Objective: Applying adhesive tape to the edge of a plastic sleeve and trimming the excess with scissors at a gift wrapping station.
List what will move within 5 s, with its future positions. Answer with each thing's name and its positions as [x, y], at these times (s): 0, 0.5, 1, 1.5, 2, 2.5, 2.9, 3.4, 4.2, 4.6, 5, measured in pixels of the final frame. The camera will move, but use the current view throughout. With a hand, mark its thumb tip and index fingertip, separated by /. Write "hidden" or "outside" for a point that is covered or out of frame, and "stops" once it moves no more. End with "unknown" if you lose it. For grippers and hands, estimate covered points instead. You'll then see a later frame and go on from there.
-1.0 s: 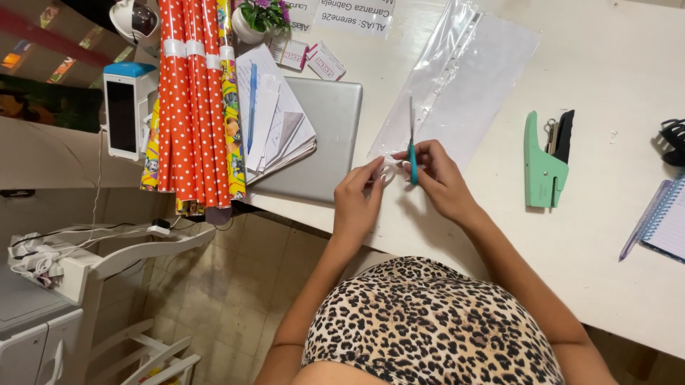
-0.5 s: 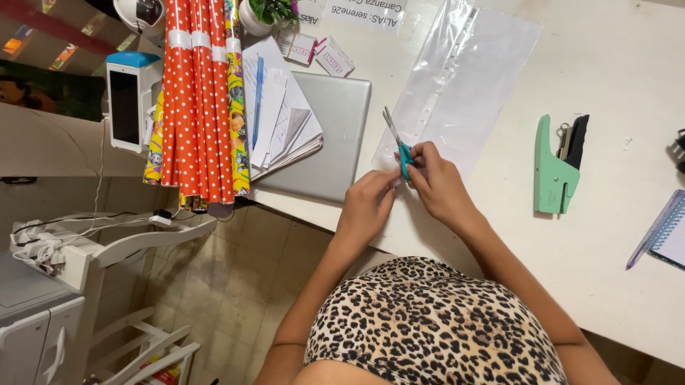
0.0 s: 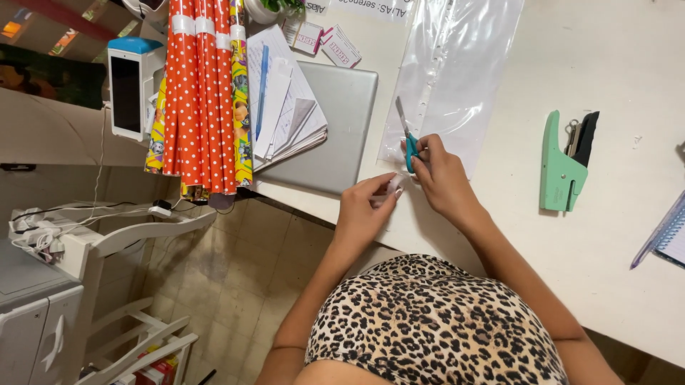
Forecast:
teal-handled scissors: [408, 137] [442, 194] [434, 196] [433, 199] [444, 154] [396, 151] [410, 146] [435, 218] [463, 190] [528, 164] [516, 167]
small clear tape roll: [393, 186] [386, 181] [392, 189] [391, 196] [390, 199] [385, 207] [392, 212] [388, 216] [385, 215] [443, 195] [470, 183]
clear plastic sleeve with white paper: [453, 83] [449, 89] [449, 89] [449, 89] [449, 89] [445, 100] [453, 98] [462, 113] stops
left hand: [399, 192]/[397, 174] [385, 185]/[384, 168] [393, 199]/[394, 184] [392, 205]/[393, 190] [389, 202]/[388, 187] [394, 215]/[394, 194] [396, 224]/[392, 205] [396, 225]/[390, 203] [384, 223]/[383, 202] [437, 199]/[442, 185] [464, 186]/[465, 172]
right hand: [410, 158]/[415, 150] [450, 203]/[461, 219] [446, 205]/[459, 219] [443, 206]/[454, 215] [449, 180]/[440, 170] [401, 172]/[406, 167] [407, 169]/[412, 165] [451, 228]/[452, 241] [469, 212]/[469, 210] [519, 190]/[552, 188] [520, 196]/[550, 182]

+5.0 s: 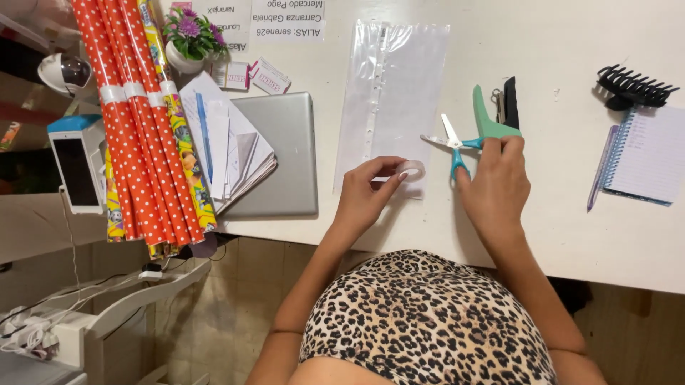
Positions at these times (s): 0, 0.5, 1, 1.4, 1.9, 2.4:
teal-handled scissors: [455, 144] [452, 126] stops
small clear tape roll: [411, 171] [419, 160] [431, 161] [427, 175] hidden hidden
clear plastic sleeve with white paper: [393, 107] [393, 107] [393, 107] [389, 120] [380, 112] [372, 112]
left hand: [406, 175]/[404, 162] [413, 163]/[413, 150] [352, 170]/[343, 148] [365, 174]/[344, 146] [353, 146]/[339, 127] [387, 168]/[392, 162]
right hand: [464, 171]/[486, 150] [418, 170]/[418, 144] [429, 163]/[430, 148] [425, 172]/[426, 161] [393, 181]/[390, 173] [411, 171]/[405, 166]

